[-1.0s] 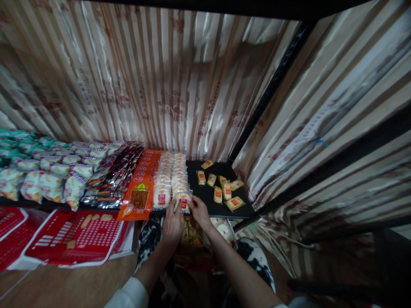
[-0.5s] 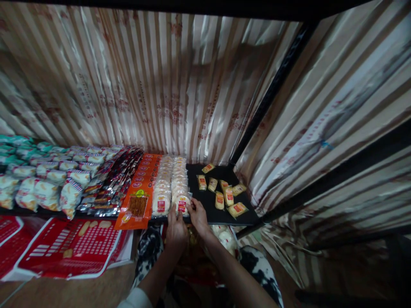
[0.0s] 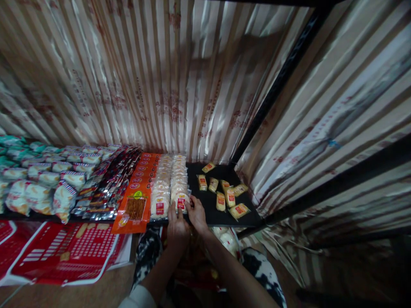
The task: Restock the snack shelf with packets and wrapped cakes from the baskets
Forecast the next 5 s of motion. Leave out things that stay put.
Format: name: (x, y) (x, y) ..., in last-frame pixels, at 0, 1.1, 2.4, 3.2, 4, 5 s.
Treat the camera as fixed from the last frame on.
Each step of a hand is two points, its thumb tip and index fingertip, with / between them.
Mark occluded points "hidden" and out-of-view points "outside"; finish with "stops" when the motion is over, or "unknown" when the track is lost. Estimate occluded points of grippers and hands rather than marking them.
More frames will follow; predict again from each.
white round rice cake packet with red label: hidden hidden (195, 255) (169, 222) (179, 208) (179, 206)
left hand: (181, 222)/(182, 207) (197, 270)/(202, 267) (188, 257)/(189, 250) (167, 232)/(160, 215) (179, 226)/(183, 213) (184, 236)/(188, 220)
right hand: (187, 203)/(187, 197) (212, 259)/(210, 258) (205, 251)/(204, 246) (176, 224)/(179, 224) (186, 210)/(187, 208) (213, 234)/(209, 229)

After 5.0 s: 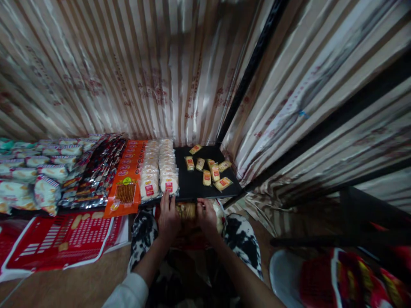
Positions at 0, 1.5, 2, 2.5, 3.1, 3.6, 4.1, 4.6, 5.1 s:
white round rice cake packet with red label: hidden (190, 227) (164, 220) (158, 218) (146, 200) (146, 195) (147, 192) (149, 189) (151, 189)
left hand: (174, 209)/(177, 196) (183, 228)/(186, 230) (167, 229)/(164, 225) (153, 226)/(147, 219) (141, 205)/(140, 199) (142, 199)/(139, 189) (145, 198)/(139, 185) (149, 192)/(145, 181) (145, 178)/(141, 173)
right hand: (200, 205)/(197, 201) (200, 233)/(201, 233) (175, 231)/(178, 215) (155, 221)/(162, 213) (152, 201)/(155, 197) (151, 195)/(154, 191) (154, 193)/(156, 186) (154, 191)/(155, 178) (155, 190)/(156, 178)

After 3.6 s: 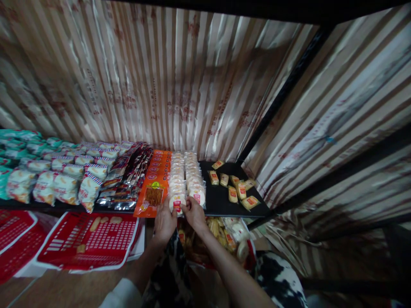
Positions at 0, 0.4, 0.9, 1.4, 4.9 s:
left hand: (173, 209)/(169, 197) (176, 207)/(169, 194) (180, 202)/(175, 191) (175, 187)/(169, 183) unknown
right hand: (182, 205)/(184, 202) (184, 204)/(186, 197) (184, 202)/(185, 188) stops

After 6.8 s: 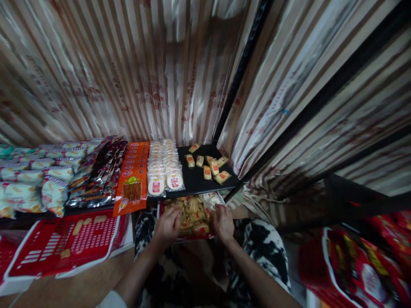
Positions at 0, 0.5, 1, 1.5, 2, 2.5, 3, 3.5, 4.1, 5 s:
white round rice cake packet with red label: hidden hidden (190, 215) (174, 222) (165, 199) (157, 190) (159, 186) stops
left hand: (177, 216)/(183, 213) (197, 237)/(202, 238) (191, 219)/(188, 212) (166, 224)/(173, 214) (160, 208)/(157, 195) (158, 195)/(154, 185) (158, 192)/(156, 182) (158, 191)/(155, 180) (169, 208)/(172, 201) (194, 223)/(191, 215)
right hand: (213, 210)/(215, 206) (220, 220)/(221, 209) (200, 218)/(202, 202) (177, 223)/(172, 213) (170, 200)/(170, 198) (163, 193)/(162, 191) (173, 184)/(172, 176) (173, 185)/(172, 178) (210, 209)/(210, 203) (209, 215)/(207, 214)

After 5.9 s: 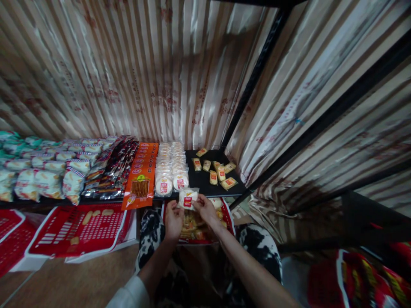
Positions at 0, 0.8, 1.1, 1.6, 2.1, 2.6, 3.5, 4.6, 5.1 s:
white round rice cake packet with red label: (188, 198) (181, 186) stops
white round rice cake packet with red label: hidden hidden hidden hidden hidden hidden (203, 224) (176, 210) (164, 192)
left hand: (182, 207)/(177, 202) (178, 203)/(181, 190) (183, 210)/(187, 202) (190, 210)/(188, 202) (194, 203)/(193, 202) (187, 219)/(188, 208) (196, 219)/(195, 215) (175, 213)/(168, 205) (165, 197)/(155, 189)
right hand: (191, 201)/(192, 198) (187, 188)/(189, 185) (210, 207)/(208, 206) (208, 196)/(208, 193) (197, 199)/(198, 197) (203, 219)/(207, 207) (204, 215)/(204, 211) (181, 207)/(181, 204) (172, 190)/(170, 184)

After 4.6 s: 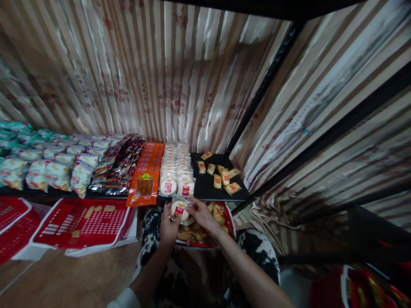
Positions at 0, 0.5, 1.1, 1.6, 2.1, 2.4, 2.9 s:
white round rice cake packet with red label: (180, 210) (169, 192) (169, 188) (170, 188) (169, 188) (170, 187) (171, 184)
left hand: (178, 213)/(171, 205) (170, 197)/(160, 188) (172, 191)/(164, 180) (172, 192)/(165, 182) (173, 193)/(165, 182) (174, 190)/(167, 180) (174, 189)/(168, 177)
right hand: (185, 208)/(185, 205) (177, 190)/(175, 185) (186, 191)/(192, 179) (185, 191)/(191, 180) (186, 192)/(191, 181) (189, 191)/(194, 181) (185, 190)/(191, 179)

